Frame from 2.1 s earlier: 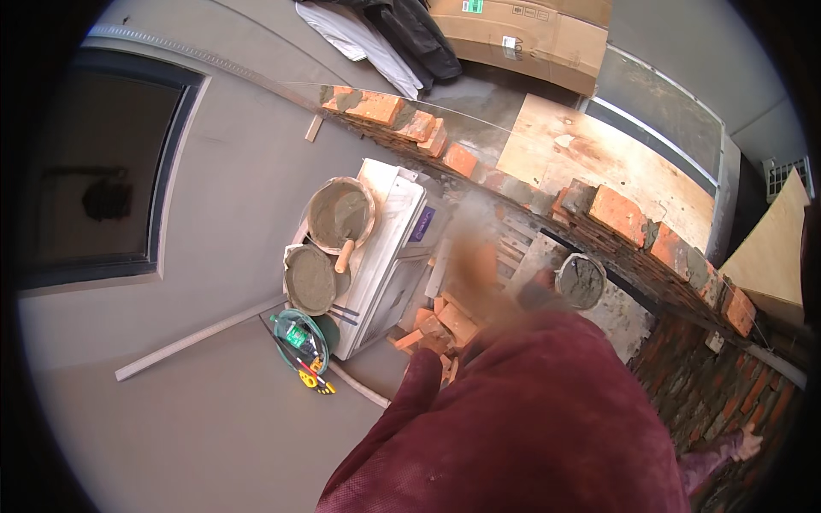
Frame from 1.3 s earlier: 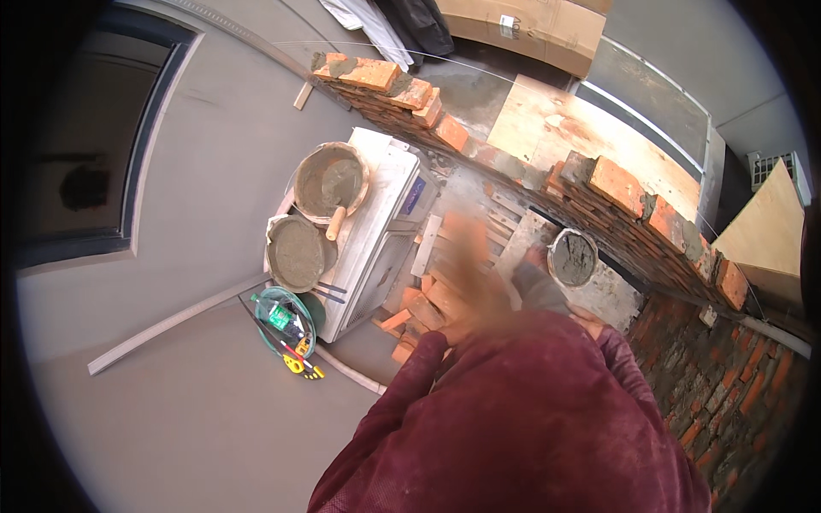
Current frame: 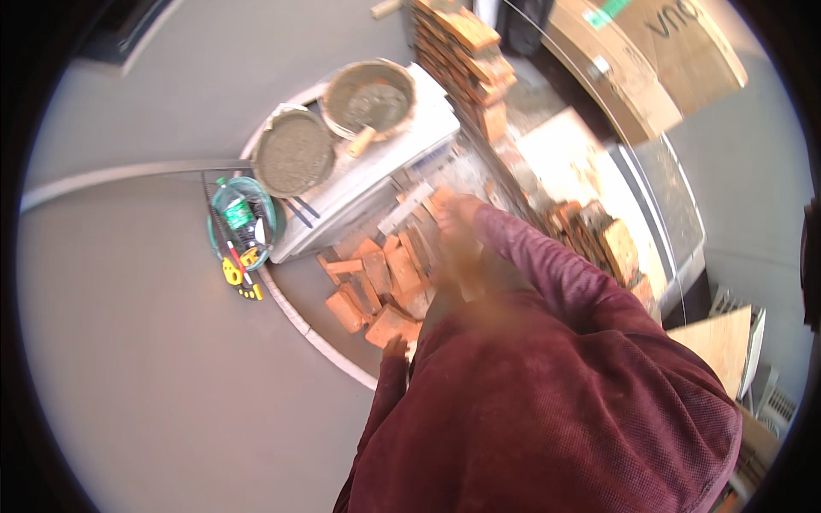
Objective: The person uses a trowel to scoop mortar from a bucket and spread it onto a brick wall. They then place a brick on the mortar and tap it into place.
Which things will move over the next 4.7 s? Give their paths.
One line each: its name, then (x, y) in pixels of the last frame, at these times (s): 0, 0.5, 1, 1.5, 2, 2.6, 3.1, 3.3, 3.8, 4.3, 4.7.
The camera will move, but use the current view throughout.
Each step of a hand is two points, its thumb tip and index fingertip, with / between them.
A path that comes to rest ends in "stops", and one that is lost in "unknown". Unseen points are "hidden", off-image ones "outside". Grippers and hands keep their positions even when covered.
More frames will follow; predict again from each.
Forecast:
trowel with wooden handle: (373, 126) (354, 123) (372, 88) (374, 87) (388, 62) (383, 69) (386, 97) (377, 87) (361, 85) (382, 79) (377, 73)
orange mortar bucket: (369, 101) (369, 101) (355, 105) (357, 91) (366, 80) (369, 80) (366, 77) (367, 74) (360, 79) (367, 80) (368, 86)
left hand: (404, 340)/(402, 333) (390, 306)/(388, 302) (335, 155)/(337, 157) (342, 141)/(336, 140) (344, 129)/(336, 128) (356, 121)/(347, 118) (350, 122)/(342, 119) (352, 122)/(345, 116) (344, 127)/(337, 122) (355, 117)/(344, 113) (356, 128)/(344, 125)
right hand: (440, 208)/(437, 211) (347, 128)/(350, 135) (409, 107)/(409, 107) (403, 112)/(399, 105) (427, 97)/(411, 85) (437, 92)/(413, 81) (407, 120)/(414, 123) (409, 124)/(408, 124) (403, 101)/(398, 114) (415, 97)/(420, 93) (424, 84)/(405, 76)

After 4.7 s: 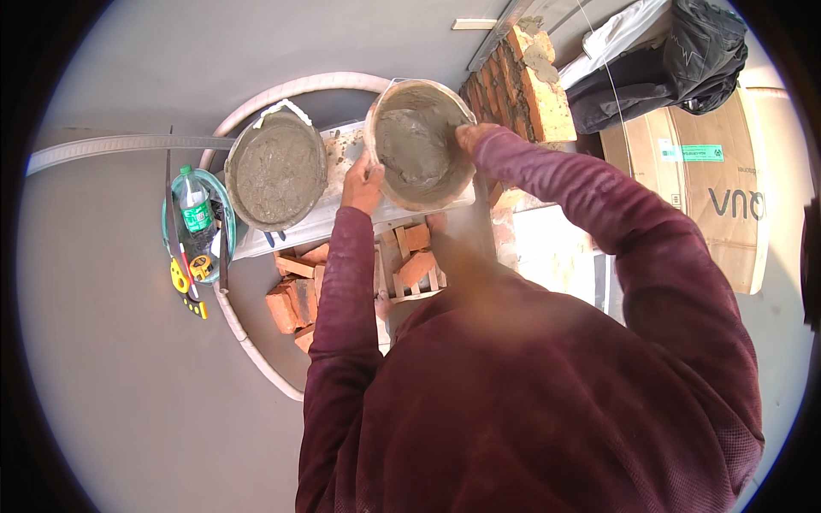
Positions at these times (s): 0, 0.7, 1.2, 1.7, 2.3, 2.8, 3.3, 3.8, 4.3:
trowel with wooden handle: (441, 136) (428, 180) (404, 149) (426, 159) (452, 171) (442, 181) (429, 177) (511, 127) (538, 62)
orange mortar bucket: (421, 145) (410, 146) (397, 146) (411, 138) (420, 151) (430, 145) (425, 145) (398, 151) (398, 151)
left hand: (379, 169)/(367, 151) (363, 172)/(361, 156) (363, 178)/(359, 165) (385, 171)/(377, 153) (391, 177)/(373, 157) (399, 179)/(382, 165) (385, 179)/(374, 160) (348, 226)/(345, 219) (339, 306)/(337, 302)
right hand: (481, 161)/(466, 135) (446, 203)/(448, 201) (432, 154)/(418, 164) (445, 168)/(447, 161) (488, 200)/(479, 181) (460, 206)/(459, 197) (452, 209)/(450, 197) (510, 171)/(511, 169) (526, 93)/(539, 86)

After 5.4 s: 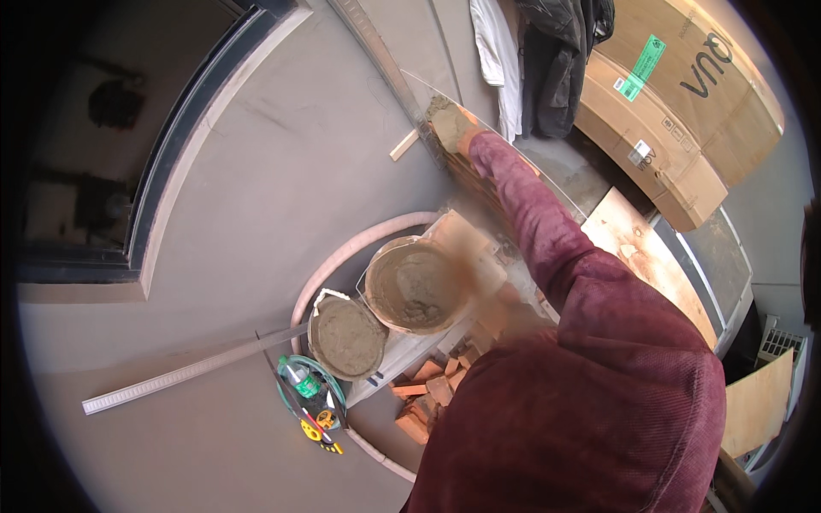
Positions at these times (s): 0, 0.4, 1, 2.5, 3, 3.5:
trowel with wooden handle: (452, 128) (457, 119) (471, 124) (463, 298) (455, 284) (504, 152)
orange mortar bucket: (416, 285) (416, 285) (423, 274) (444, 273) (425, 277) (425, 278)
left hand: (438, 402)/(436, 398) (430, 398)/(429, 394) (405, 328)/(397, 325) (424, 292)/(414, 281) (406, 312)/(398, 305) (434, 373)/(436, 366)
right hand: (474, 158)/(472, 155) (461, 137)/(466, 146) (476, 157)/(480, 155) (482, 311)/(481, 307) (501, 300)/(501, 297) (518, 191)/(526, 179)

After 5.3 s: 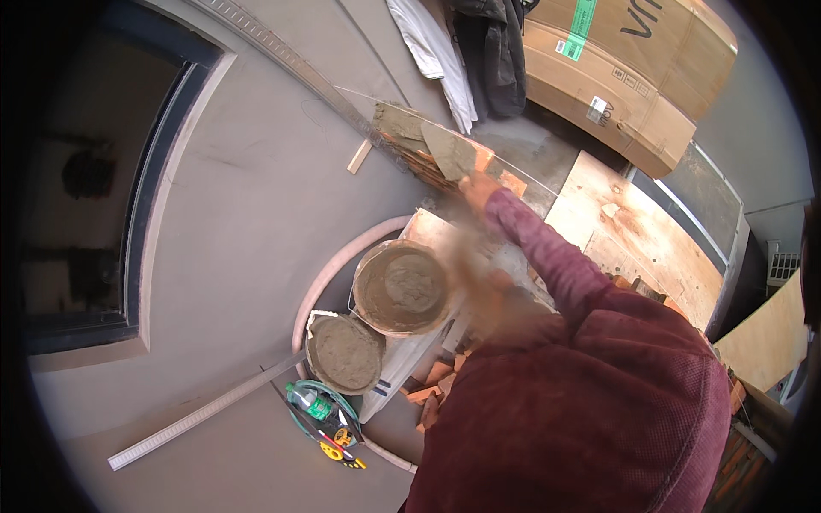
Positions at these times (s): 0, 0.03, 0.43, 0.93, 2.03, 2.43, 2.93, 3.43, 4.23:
trowel with wooden handle: (453, 160) (447, 153) (477, 175) (435, 254) (445, 298) (448, 285) (493, 169) (476, 176) (490, 186)
orange mortar bucket: (404, 287) (404, 287) (404, 287) (417, 271) (425, 274) (417, 270) (407, 287) stops
left hand: (429, 399)/(431, 392) (430, 396)/(433, 388) (396, 341)/(397, 338) (395, 299)/(381, 291) (399, 296)/(387, 285) (389, 308)/(379, 300) (429, 368)/(431, 362) (418, 389)/(421, 385) (409, 393)/(411, 388)
right hand: (461, 191)/(469, 189) (459, 190)/(466, 186) (490, 195)/(493, 207) (470, 262)/(464, 247) (463, 306)/(466, 298) (480, 298)/(480, 297) (503, 212)/(504, 195) (483, 199)/(490, 205) (496, 206)/(504, 214)

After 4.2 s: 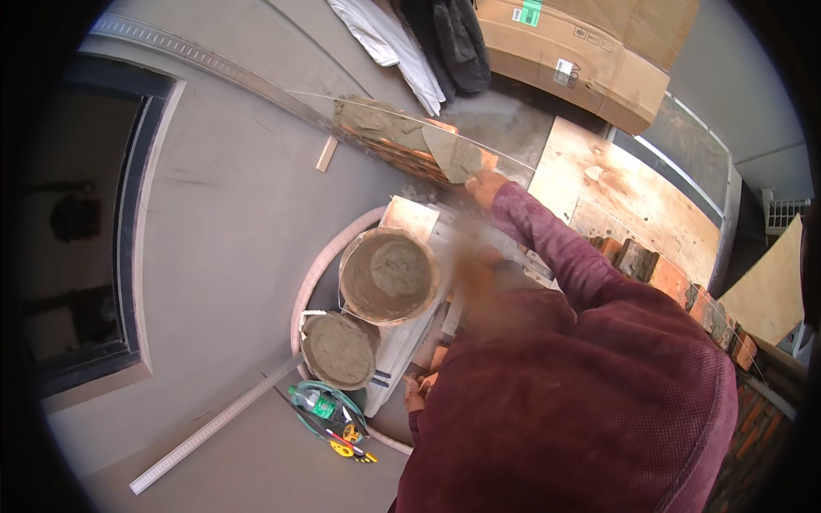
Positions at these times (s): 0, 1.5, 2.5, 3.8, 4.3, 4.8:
trowel with wooden handle: (458, 162) (416, 150) (441, 257) (383, 141) (365, 133) (370, 128)
orange mortar bucket: (389, 276) (391, 276) (405, 263) (397, 277) stops
left hand: (411, 379)/(413, 374) (376, 323)/(378, 323) (384, 286)/(369, 280) (439, 369)/(444, 365) (437, 382)/(439, 377) (429, 383)/(431, 378)
right hand: (467, 180)/(477, 188) (415, 173)/(423, 170) (468, 276)/(449, 257) (394, 150)/(397, 138) (373, 145)/(382, 151) (371, 154)/(376, 156)

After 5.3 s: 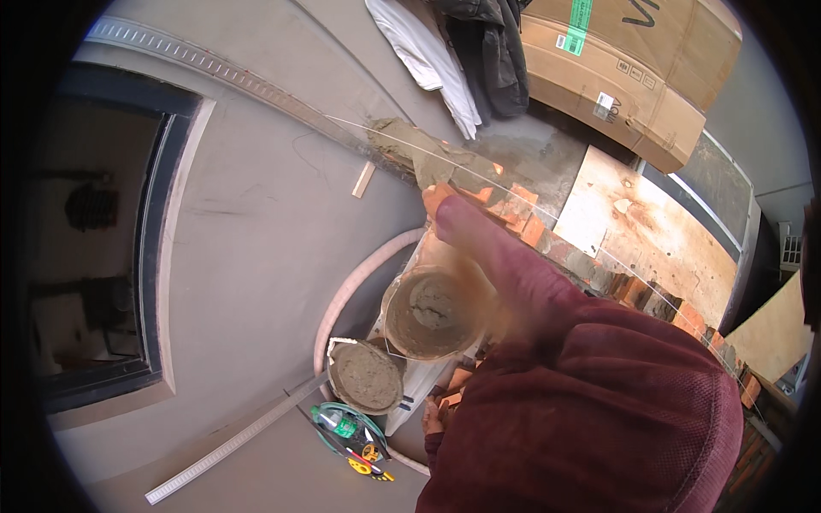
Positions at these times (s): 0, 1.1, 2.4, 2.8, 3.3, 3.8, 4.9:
trowel with wooden handle: (432, 172) (419, 147) (463, 304) (460, 304) stops
orange clay brick: hidden hidden (502, 427) (502, 427) (507, 429) (481, 458) (413, 128)
left hand: (432, 407)/(435, 401) (450, 414)/(454, 408) (543, 407)/(538, 407) (503, 403)/(505, 410) (505, 427)/(510, 420) (503, 478)/(496, 445) (422, 372)/(412, 358)
right hand: (421, 199)/(427, 198) (438, 163)/(441, 155) (466, 319)/(462, 302) (593, 366)/(593, 358) (573, 384)/(570, 378) (494, 456)/(475, 421) (414, 146)/(405, 108)

